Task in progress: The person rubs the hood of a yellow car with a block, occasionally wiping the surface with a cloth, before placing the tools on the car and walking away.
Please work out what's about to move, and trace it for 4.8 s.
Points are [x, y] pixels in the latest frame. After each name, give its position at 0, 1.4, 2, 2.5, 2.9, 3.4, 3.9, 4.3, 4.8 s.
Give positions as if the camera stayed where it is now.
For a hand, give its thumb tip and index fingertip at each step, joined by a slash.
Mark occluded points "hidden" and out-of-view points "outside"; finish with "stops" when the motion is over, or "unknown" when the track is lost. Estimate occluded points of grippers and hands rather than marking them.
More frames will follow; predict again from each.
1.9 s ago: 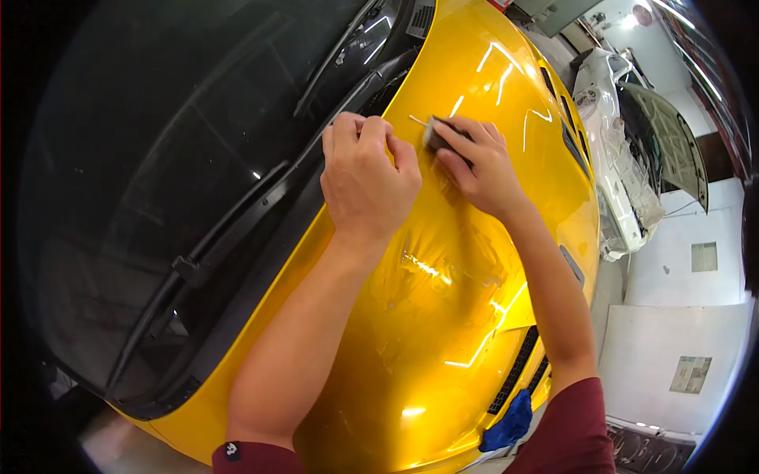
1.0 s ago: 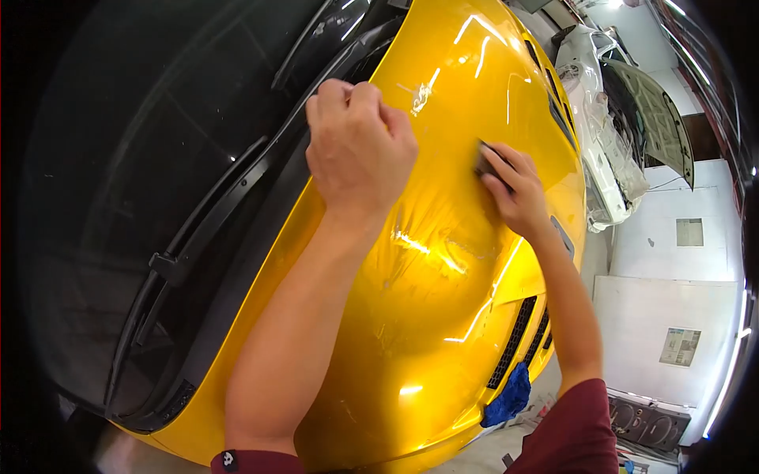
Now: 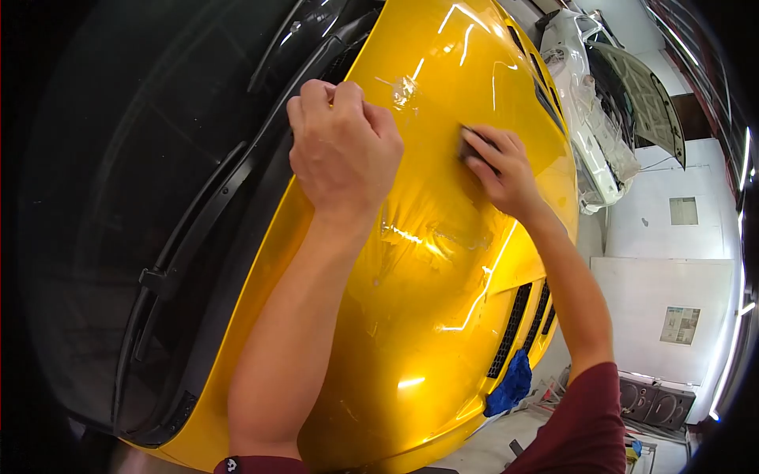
black sanding block: [472, 146] [465, 169] [450, 204] [437, 176] [419, 175] [405, 116] [404, 106] [400, 104] [385, 217]
left hand: [364, 105]/[356, 106] [362, 99]/[354, 96] [363, 101]/[353, 101] [351, 90]/[344, 91] [324, 80]/[324, 85] stops
right hand: [472, 161]/[464, 135] [461, 170]/[475, 151] [439, 222]/[446, 195] [433, 181]/[437, 155] [417, 185]/[423, 155] [406, 132]/[408, 108] [403, 120]/[405, 95] [398, 119]/[404, 92] [379, 238]/[384, 199]

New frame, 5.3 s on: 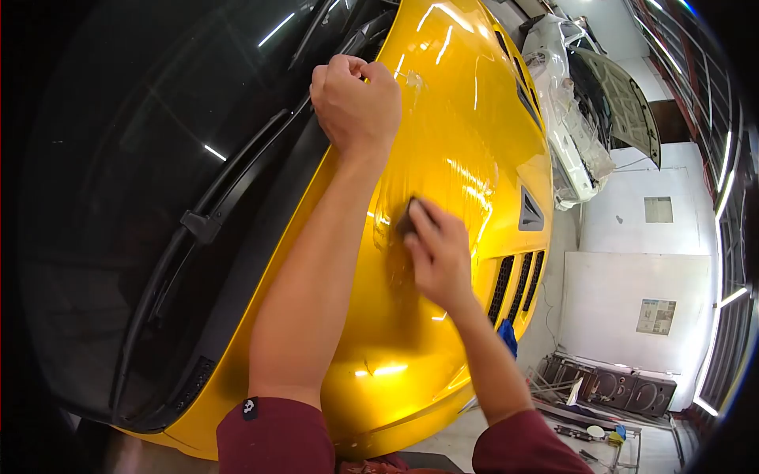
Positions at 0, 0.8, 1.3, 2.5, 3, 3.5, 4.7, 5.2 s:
black sanding block: [412, 218] [459, 163] [453, 118] [428, 92] [483, 154] [494, 164] [483, 171] [471, 207]
left hand: [366, 65]/[361, 70] [374, 74]/[370, 78] [381, 80]/[376, 82] stops
right hand: [412, 239]/[414, 207] [455, 171]/[457, 146] [453, 130]/[452, 106] [431, 106]/[431, 81] [485, 169]/[484, 148] [490, 169]/[489, 149] [482, 184]/[482, 162] [469, 208]/[483, 197]

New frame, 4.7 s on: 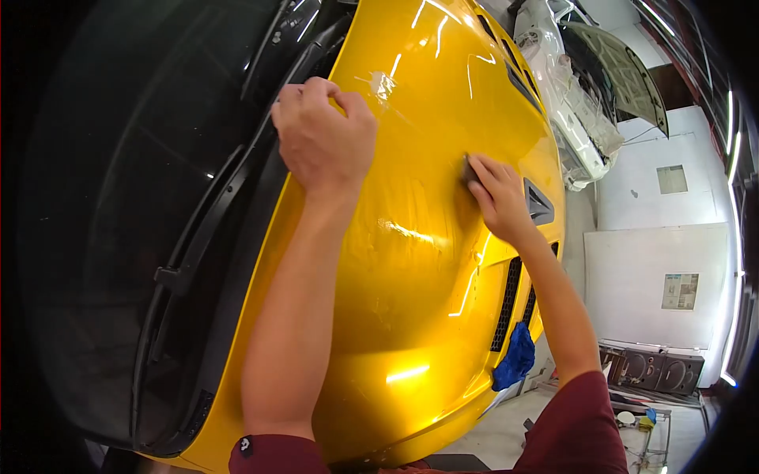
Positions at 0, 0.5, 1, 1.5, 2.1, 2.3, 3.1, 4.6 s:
black sanding block: [473, 172] [464, 213] [485, 174] [479, 184] [463, 149] [475, 160] [420, 217] [382, 200]
left hand: [336, 92]/[330, 93] [337, 89]/[332, 91] [335, 91]/[330, 93] [338, 92]/[333, 94] [337, 94]/[332, 97] [337, 94]/[332, 95] [329, 85]/[324, 88] [296, 78]/[301, 84]
right hand: [474, 186]/[471, 161] [461, 215]/[478, 199] [478, 179]/[492, 172] [474, 185]/[485, 171] [463, 162]/[463, 136] [469, 171]/[468, 144] [425, 225]/[423, 194] [387, 218]/[385, 182]

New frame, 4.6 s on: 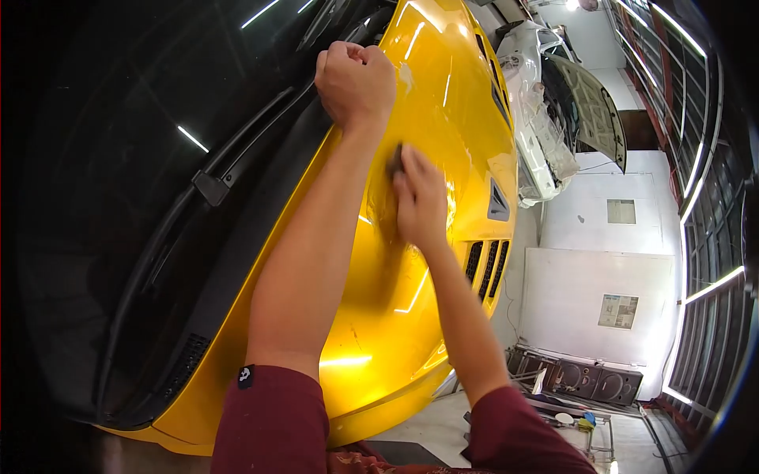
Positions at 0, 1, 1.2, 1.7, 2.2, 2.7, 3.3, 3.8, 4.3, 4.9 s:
black sanding block: [397, 164] [392, 219] [412, 251] [380, 214] [409, 240] [405, 228] [403, 155] [406, 162] [432, 394] [437, 462]
left hand: [364, 47]/[362, 54] [379, 56]/[374, 64] [375, 53]/[370, 63] [378, 56]/[371, 63] [378, 58]/[373, 63] [374, 54]/[365, 60] [370, 54]/[357, 52] [384, 59]/[379, 59] [428, 381]/[424, 360] [444, 460]/[443, 442]
right hand: [398, 179]/[404, 150] [388, 241]/[390, 210] [405, 267]/[406, 240] [381, 236]/[381, 205] [406, 259]/[406, 231] [407, 236]/[408, 209] [400, 165]/[400, 140] [402, 178]/[407, 149] [429, 412]/[458, 389] [440, 467]/[444, 445]

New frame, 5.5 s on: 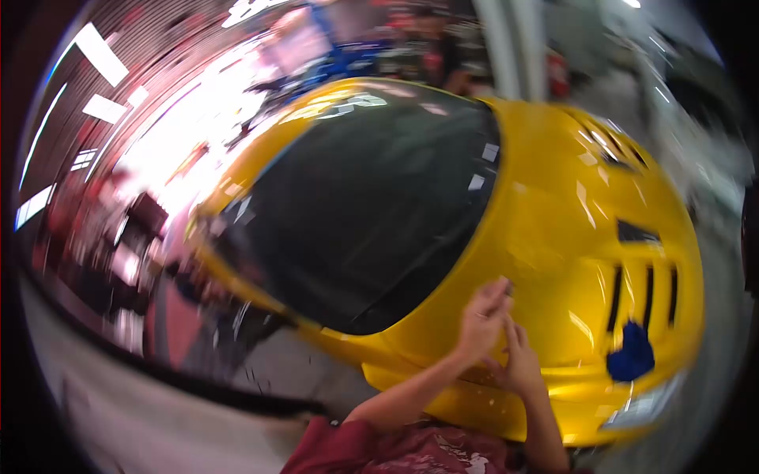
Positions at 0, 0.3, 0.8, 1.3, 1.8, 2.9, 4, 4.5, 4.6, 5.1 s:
black sanding block: [503, 296] [523, 273] [549, 257] [559, 253] [548, 263] [578, 223] [558, 247] [574, 224] [581, 218] [574, 222]
left hand: [508, 301]/[505, 280] [522, 285]/[532, 276] [546, 268]/[553, 267] [554, 262]/[560, 261] [547, 267]/[555, 266] [575, 229]/[581, 225] [556, 250]/[567, 248] [569, 230]/[577, 225] [574, 224]/[582, 221] [569, 227]/[575, 224]
right hand: [493, 354]/[511, 316] [583, 299]/[586, 295] [603, 279]/[603, 283] [604, 280]/[602, 285] [598, 280]/[599, 288] stops

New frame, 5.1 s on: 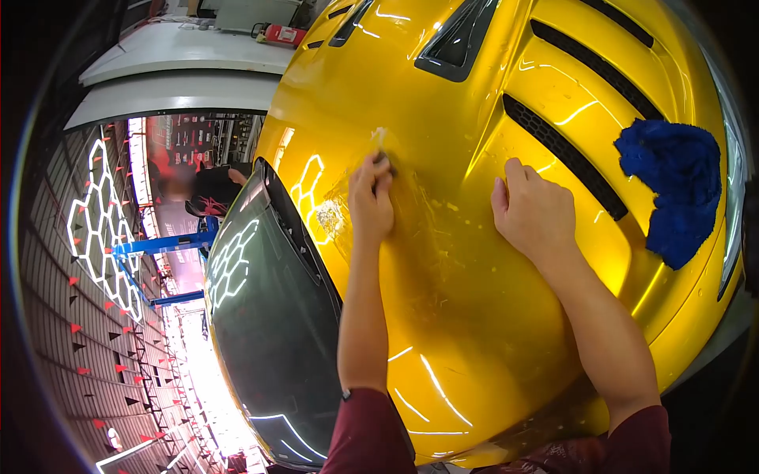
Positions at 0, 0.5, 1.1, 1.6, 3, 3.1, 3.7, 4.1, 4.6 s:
black sanding block: [379, 166] [394, 175] [408, 220] [402, 252] [371, 141] [374, 151] [389, 179] [381, 178] [362, 150]
left hand: [385, 178]/[384, 163] [400, 186]/[401, 173] [415, 231]/[420, 217] [410, 265]/[418, 252] [376, 147]/[376, 134] [380, 160]/[381, 147] [399, 186]/[401, 172] [391, 192]/[393, 177] [370, 164]/[370, 151]

